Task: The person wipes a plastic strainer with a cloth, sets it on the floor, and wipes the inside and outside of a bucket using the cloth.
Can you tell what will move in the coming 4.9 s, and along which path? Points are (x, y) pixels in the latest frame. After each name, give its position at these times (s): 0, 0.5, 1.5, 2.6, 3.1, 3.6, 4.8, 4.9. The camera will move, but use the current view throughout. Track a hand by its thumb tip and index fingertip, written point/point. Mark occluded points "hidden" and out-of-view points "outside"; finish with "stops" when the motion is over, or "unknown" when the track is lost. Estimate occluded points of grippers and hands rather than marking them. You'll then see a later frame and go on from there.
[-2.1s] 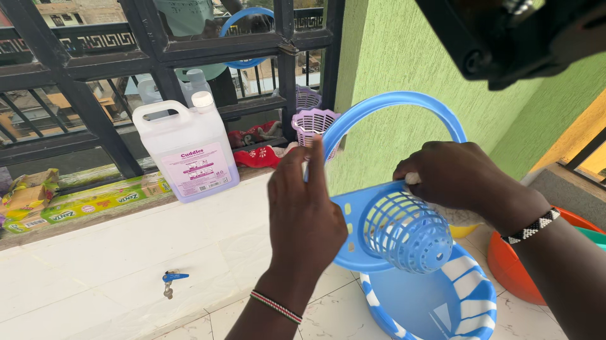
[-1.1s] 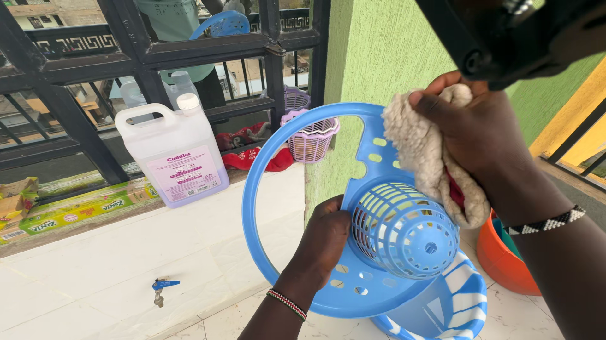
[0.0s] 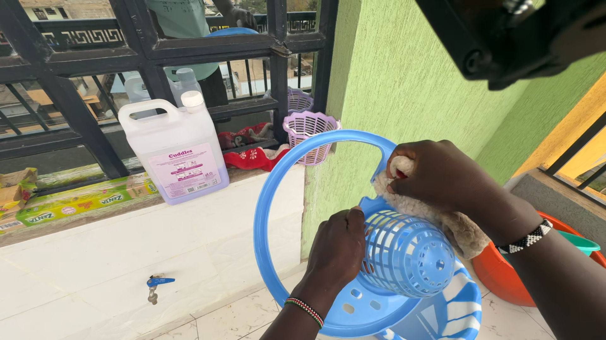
blue plastic mop strainer: (374, 231) (373, 217) (351, 183) (316, 195) (336, 226) (349, 252) (328, 261) (331, 263)
fluffy cream cloth with red lining: (421, 206) (470, 178) (440, 174) (427, 168) (396, 182) (372, 188) (354, 235) (347, 236)
left hand: (358, 213)/(358, 231) (353, 197)/(354, 222) (331, 173)/(339, 204) (291, 176)/(307, 203) (332, 210)/(315, 198) (354, 192)/(358, 206) (347, 211)/(329, 208) (345, 209)/(328, 209)
right hand: (388, 188)/(392, 167) (433, 158)/(434, 152) (404, 143)/(409, 136) (435, 126)/(417, 133) (422, 141)/(393, 153) (416, 149)/(391, 158) (353, 203)/(329, 190) (335, 215)/(323, 196)

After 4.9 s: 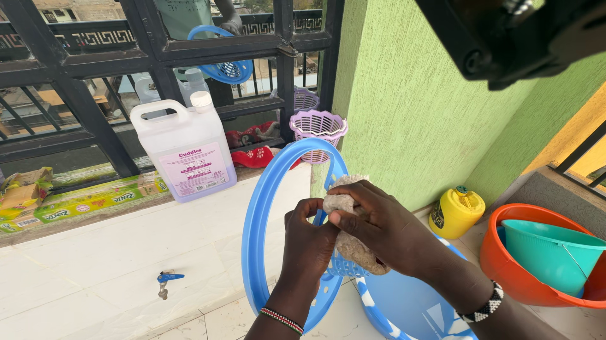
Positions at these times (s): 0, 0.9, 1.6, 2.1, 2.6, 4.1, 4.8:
blue plastic mop strainer: (335, 263) (340, 253) (324, 212) (333, 207) (331, 208) (270, 177) (299, 185)
fluffy cream cloth with red lining: (350, 236) (355, 213) (563, 111) (407, 198) (363, 216) (362, 198) (332, 239)
left hand: (349, 209)/(332, 209) (346, 201)/(342, 206) (298, 177)/(323, 179) (322, 187)/(331, 192) (316, 191)/(310, 188) (230, 158)/(250, 155) (278, 178)/(300, 166)
right hand: (339, 215)/(327, 196) (342, 238)/(352, 182) (453, 106)/(459, 88) (363, 173)/(365, 168) (340, 179)/(347, 174) (327, 247)/(321, 228) (326, 227)/(320, 216)

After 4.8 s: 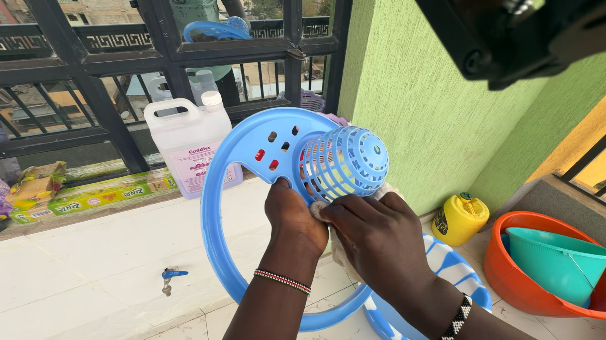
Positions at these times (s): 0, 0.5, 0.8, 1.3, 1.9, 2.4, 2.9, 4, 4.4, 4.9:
blue plastic mop strainer: (305, 184) (299, 177) (299, 198) (294, 203) (288, 217) (308, 214) (321, 174) (318, 146) (321, 142) (335, 126)
fluffy cream cloth with red lining: (336, 236) (353, 253) (357, 264) (366, 232) (419, 193) (415, 178) (396, 206) (354, 252) (372, 247) (402, 232)
left hand: (285, 177)/(306, 165) (279, 166)/(299, 148) (275, 185)/(298, 164) (267, 189)/(293, 166) (257, 201)/(280, 175) (288, 188)/(300, 186) (254, 195)/(282, 185) (280, 199)/(281, 149) (287, 193)/(287, 144) (286, 190)/(290, 137)
right hand: (331, 225)/(325, 213) (352, 224)/(343, 211) (352, 232)/(344, 218) (362, 185)/(366, 179) (429, 131)/(414, 137) (416, 148)/(407, 143) (383, 206)/(393, 178) (348, 225)/(356, 203) (363, 203)/(365, 202) (393, 198)/(400, 193)

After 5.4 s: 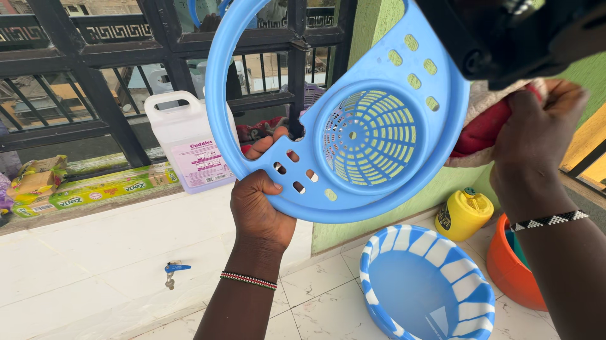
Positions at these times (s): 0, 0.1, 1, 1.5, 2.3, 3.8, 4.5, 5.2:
blue plastic mop strainer: (346, 113) (346, 113) (282, 185) outside outside outside outside outside
fluffy cream cloth with red lining: (483, 123) (489, 118) (283, 221) outside outside outside outside outside
left hand: (274, 187)/(273, 139) (276, 188)/(278, 139) (212, 203)/(231, 196) outside outside outside outside outside
right hand: (519, 87)/(538, 81) (530, 72)/(547, 67) (249, 254)/(240, 234) outside/(229, 338) outside outside outside outside

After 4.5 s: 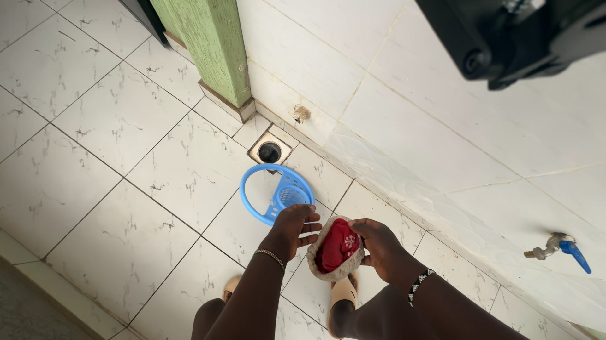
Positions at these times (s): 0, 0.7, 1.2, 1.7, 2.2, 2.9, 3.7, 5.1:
fluffy cream cloth with red lining: (336, 249) (526, 267) outside outside outside outside hidden hidden
left hand: (314, 209)/(314, 210) (517, 198)/(517, 239) outside outside outside outside unknown
right hand: (353, 222)/(346, 228) (534, 229)/(528, 223) outside outside outside outside unknown

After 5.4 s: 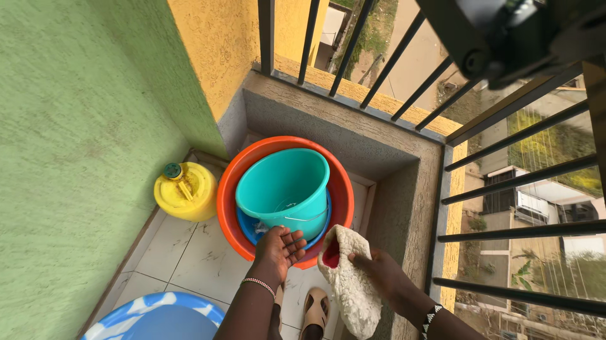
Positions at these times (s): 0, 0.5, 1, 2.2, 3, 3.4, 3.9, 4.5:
fluffy cream cloth with red lining: (348, 279) (344, 264) (342, 265) (300, 277) (217, 284) (248, 320) outside outside
teal plastic bucket: (284, 192) (278, 199) (286, 197) (231, 201) (212, 194) (185, 215) (166, 279) outside
left hand: (282, 228)/(287, 232) (276, 230)/(275, 234) (278, 215)/(277, 223) (311, 215)/(296, 227) (283, 218)/(272, 224) (249, 219)/(237, 227) (59, 335)/outside unknown
right hand: (349, 254)/(344, 262) (341, 246)/(342, 258) (337, 249)/(339, 258) (289, 272)/(282, 255) (249, 282)/(247, 257) (240, 299)/(234, 291) outside outside

